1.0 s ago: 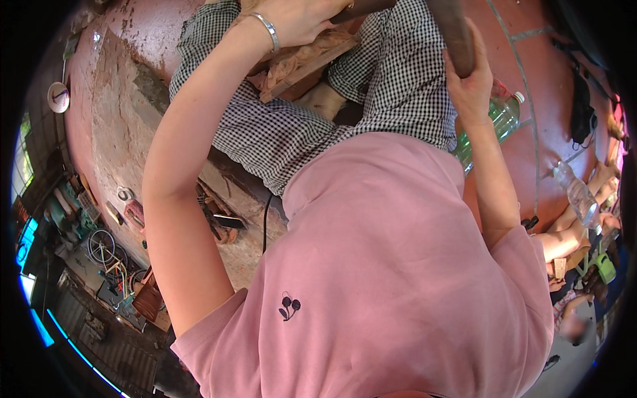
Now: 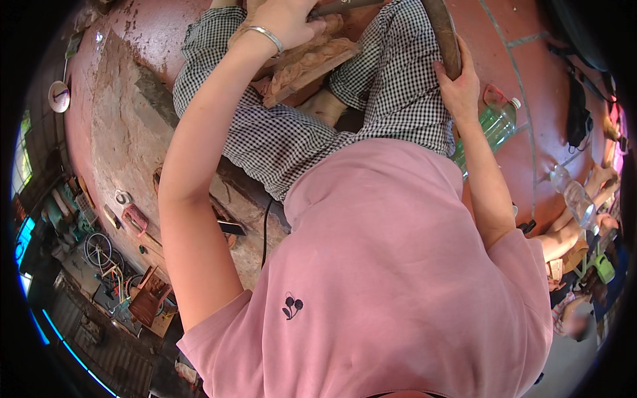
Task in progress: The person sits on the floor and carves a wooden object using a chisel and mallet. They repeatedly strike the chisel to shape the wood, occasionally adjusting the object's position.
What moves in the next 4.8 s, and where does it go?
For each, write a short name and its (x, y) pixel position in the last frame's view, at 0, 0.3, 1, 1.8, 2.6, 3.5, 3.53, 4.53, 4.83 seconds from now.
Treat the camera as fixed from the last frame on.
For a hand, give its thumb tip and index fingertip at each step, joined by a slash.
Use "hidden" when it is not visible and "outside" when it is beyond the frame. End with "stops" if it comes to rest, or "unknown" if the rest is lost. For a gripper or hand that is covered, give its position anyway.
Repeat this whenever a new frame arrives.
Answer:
dark-handled chisel: (338, 6) (306, 8) outside outside outside outside stops
long wooden mallet: (445, 35) (447, 31) outside outside outside outside outside outside outside
left hand: (321, 21)/(311, 4) outside (314, 4)/outside (328, 7)/outside (327, 9)/(313, 2) (329, 12)/(317, 1) stops
right hand: (437, 61)/(456, 34) (438, 59)/(455, 34) (432, 4)/outside outside outside outside outside outside outside

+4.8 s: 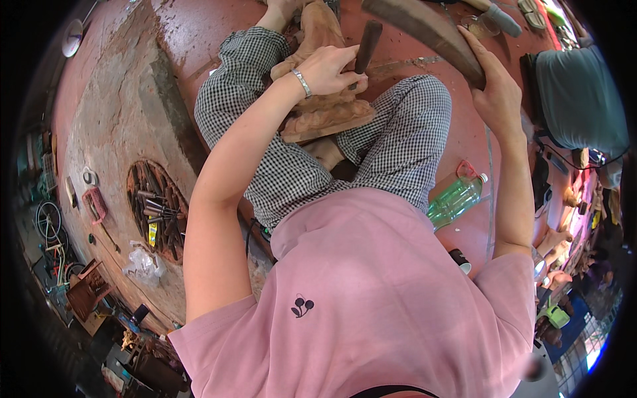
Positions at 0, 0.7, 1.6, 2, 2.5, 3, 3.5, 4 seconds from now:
dark-handled chisel: (365, 52) (360, 50) (369, 56) (371, 56) (342, 36) (350, 46) (359, 48) (360, 48)
long wooden mallet: (442, 38) (460, 45) (440, 51) (453, 48) (463, 52) (456, 54) (450, 36) (451, 42)
left hand: (362, 77)/(360, 64) (365, 74)/(355, 63) (363, 79)/(367, 60) (363, 81)/(372, 56) (362, 59)/(349, 53) (361, 69)/(353, 62) (366, 73)/(356, 64) (367, 74)/(355, 64)
right hand: (475, 78)/(463, 31) (464, 82)/(475, 43) (469, 91)/(464, 47) (463, 88)/(465, 47) (453, 100)/(469, 65) (448, 95)/(462, 57) (480, 66)/(459, 13) (474, 72)/(463, 20)

